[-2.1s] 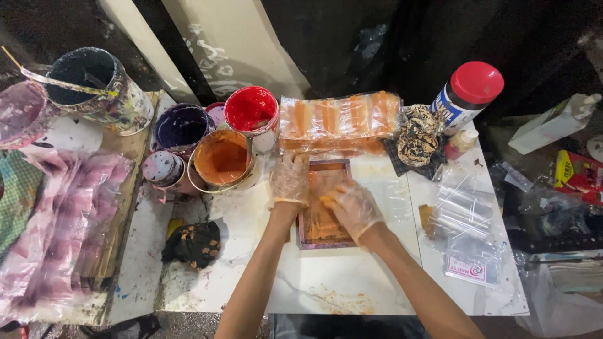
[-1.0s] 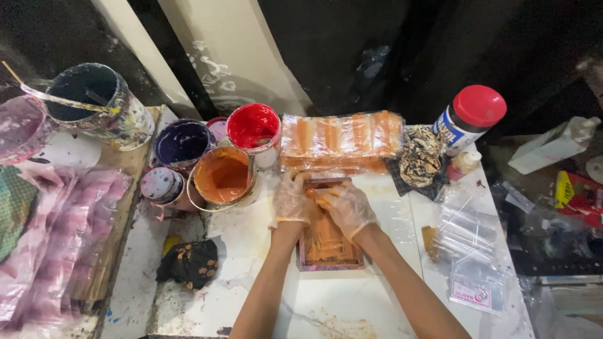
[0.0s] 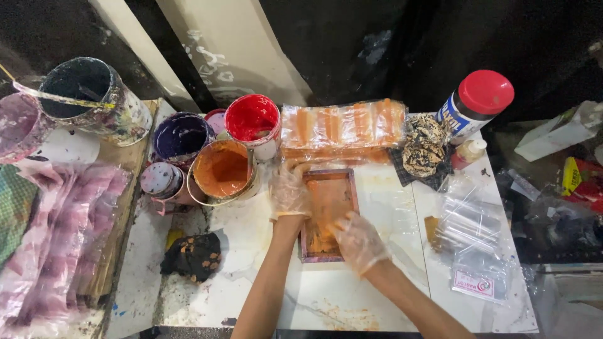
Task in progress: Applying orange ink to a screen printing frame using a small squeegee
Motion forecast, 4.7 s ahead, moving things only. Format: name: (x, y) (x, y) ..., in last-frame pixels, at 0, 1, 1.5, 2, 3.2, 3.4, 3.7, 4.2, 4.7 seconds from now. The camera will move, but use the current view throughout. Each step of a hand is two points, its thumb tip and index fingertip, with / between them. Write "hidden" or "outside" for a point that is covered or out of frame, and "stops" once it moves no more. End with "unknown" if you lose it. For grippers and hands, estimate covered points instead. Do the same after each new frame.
small wooden screen printing frame: (330, 216) (329, 214) (330, 215) (330, 214) (378, 205) (370, 209) (353, 213) stops
small orange squeegee: (334, 229) (335, 176) (335, 176) (335, 176) (386, 165) (378, 168) (358, 176) stops
left hand: (308, 179)/(309, 169) (286, 169)/(290, 161) (284, 221)/(290, 186) (294, 201)/(287, 186) (289, 203)/(288, 199) stops
right hand: (336, 237)/(332, 235) (352, 176)/(355, 171) (349, 198)/(352, 191) (362, 217)/(354, 199) (398, 184)/(400, 180) (386, 187)/(389, 183) (368, 195)/(374, 194) (368, 199)/(372, 193) (373, 207)/(372, 198)

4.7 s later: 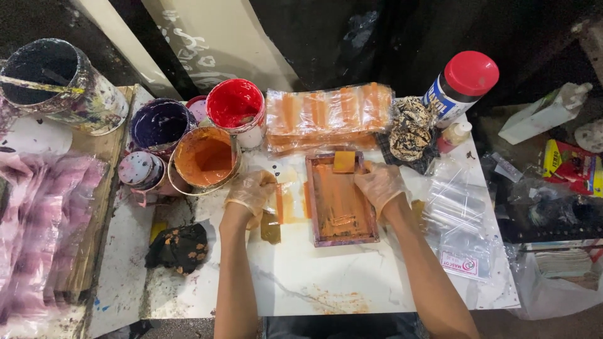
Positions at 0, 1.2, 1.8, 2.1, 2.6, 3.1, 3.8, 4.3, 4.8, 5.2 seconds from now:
small orange squeegee: (344, 162) (344, 162) (344, 162) (344, 162) (341, 164) (338, 170) (342, 204) (341, 207) (333, 171) (344, 226)
left hand: (274, 188)/(275, 185) (273, 191)/(275, 187) (275, 189)/(276, 186) (270, 216)/(274, 191) (316, 164)/(317, 156) (319, 168)/(317, 157) (312, 168)/(318, 161) stops
right hand: (362, 193)/(361, 184) (365, 188)/(365, 185) (353, 183)/(361, 177) (363, 167)/(369, 167) (345, 166)/(343, 156) (340, 174)/(338, 176) (361, 214)/(353, 210) (353, 220)/(344, 216) (336, 178)/(332, 179) (363, 246)/(356, 239)

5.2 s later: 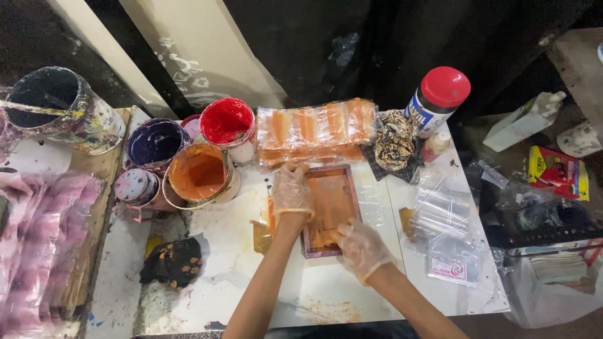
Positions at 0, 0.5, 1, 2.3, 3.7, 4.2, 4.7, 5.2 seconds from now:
small orange squeegee: (335, 235) (323, 183) (333, 219) (325, 187) (332, 217) (328, 178) (335, 228) (327, 186)
right hand: (353, 254)/(347, 247) (321, 189)/(321, 191) (350, 245)/(343, 237) (328, 195)/(322, 195) (351, 238)/(339, 232) (333, 185)/(329, 185) (352, 251)/(341, 243) (331, 198)/(327, 197)

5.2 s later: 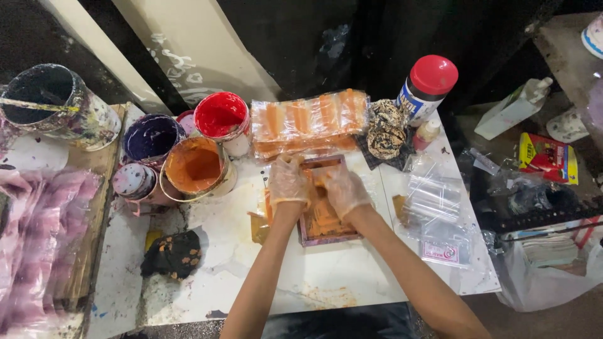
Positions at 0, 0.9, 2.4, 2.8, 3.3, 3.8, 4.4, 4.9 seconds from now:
small orange squeegee: (322, 175) (321, 194) (321, 178) (333, 222) (321, 174) (328, 201) (334, 221) (322, 175)
right hand: (327, 187)/(322, 186) (333, 213)/(330, 212) (329, 185)/(322, 184) (344, 236)/(335, 230) (329, 186)/(323, 187) (338, 209)/(334, 211) (349, 248)/(334, 231) (331, 185)/(325, 185)

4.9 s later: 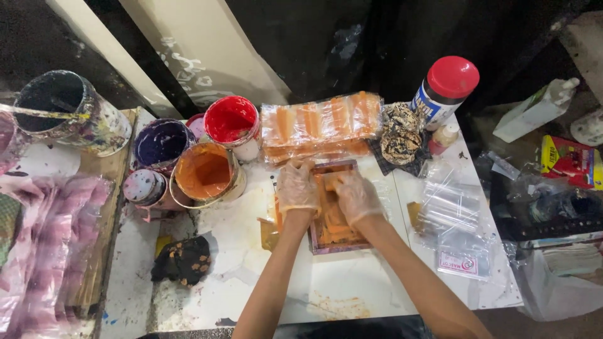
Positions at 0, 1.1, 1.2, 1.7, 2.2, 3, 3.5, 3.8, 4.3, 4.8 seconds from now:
small orange squeegee: (333, 183) (341, 227) (344, 224) (330, 180) (345, 227) (338, 212) (330, 182) (338, 217) (335, 191) (345, 225)
left hand: (306, 173)/(312, 170) (309, 177)/(317, 168) (309, 179)/(320, 166) (316, 178)/(315, 167) (309, 181)/(314, 167) (312, 172)/(311, 164) (318, 177)/(315, 166) (315, 176)/(315, 168) stops
right hand: (342, 193)/(336, 192) (347, 242)/(346, 243) (354, 243)/(355, 241) (340, 186)/(337, 189) (349, 243)/(340, 237) (341, 219)/(341, 228) (334, 190)/(331, 188) (344, 230)/(341, 233) (339, 199)/(335, 197) (356, 240)/(349, 238)

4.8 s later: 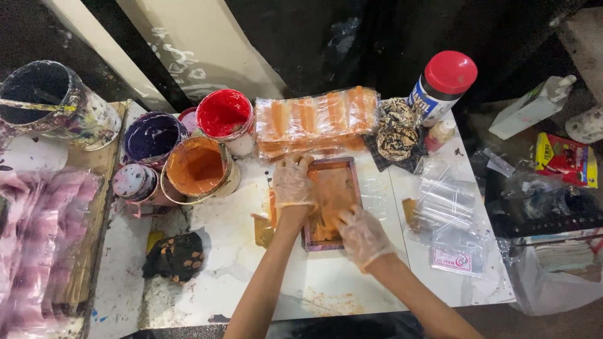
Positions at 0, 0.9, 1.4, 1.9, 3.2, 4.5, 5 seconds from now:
small wooden screen printing frame: (333, 204) (333, 204) (333, 204) (333, 204) (334, 202) (334, 195) (373, 185)
small orange squeegee: (340, 220) (325, 175) (335, 223) (330, 168) (333, 166) (339, 158) (375, 146)
left hand: (306, 171)/(313, 159) (313, 174)/(313, 162) (305, 171)/(309, 163) (303, 171)/(308, 164) (264, 188)/(271, 184) (271, 194)/(269, 187) (262, 195)/(256, 183)
right hand: (352, 235)/(344, 234) (326, 183)/(324, 182) (349, 240)/(338, 234) (333, 167)/(334, 164) (345, 177)/(354, 183) (348, 176)/(352, 175) (388, 154)/(388, 155)

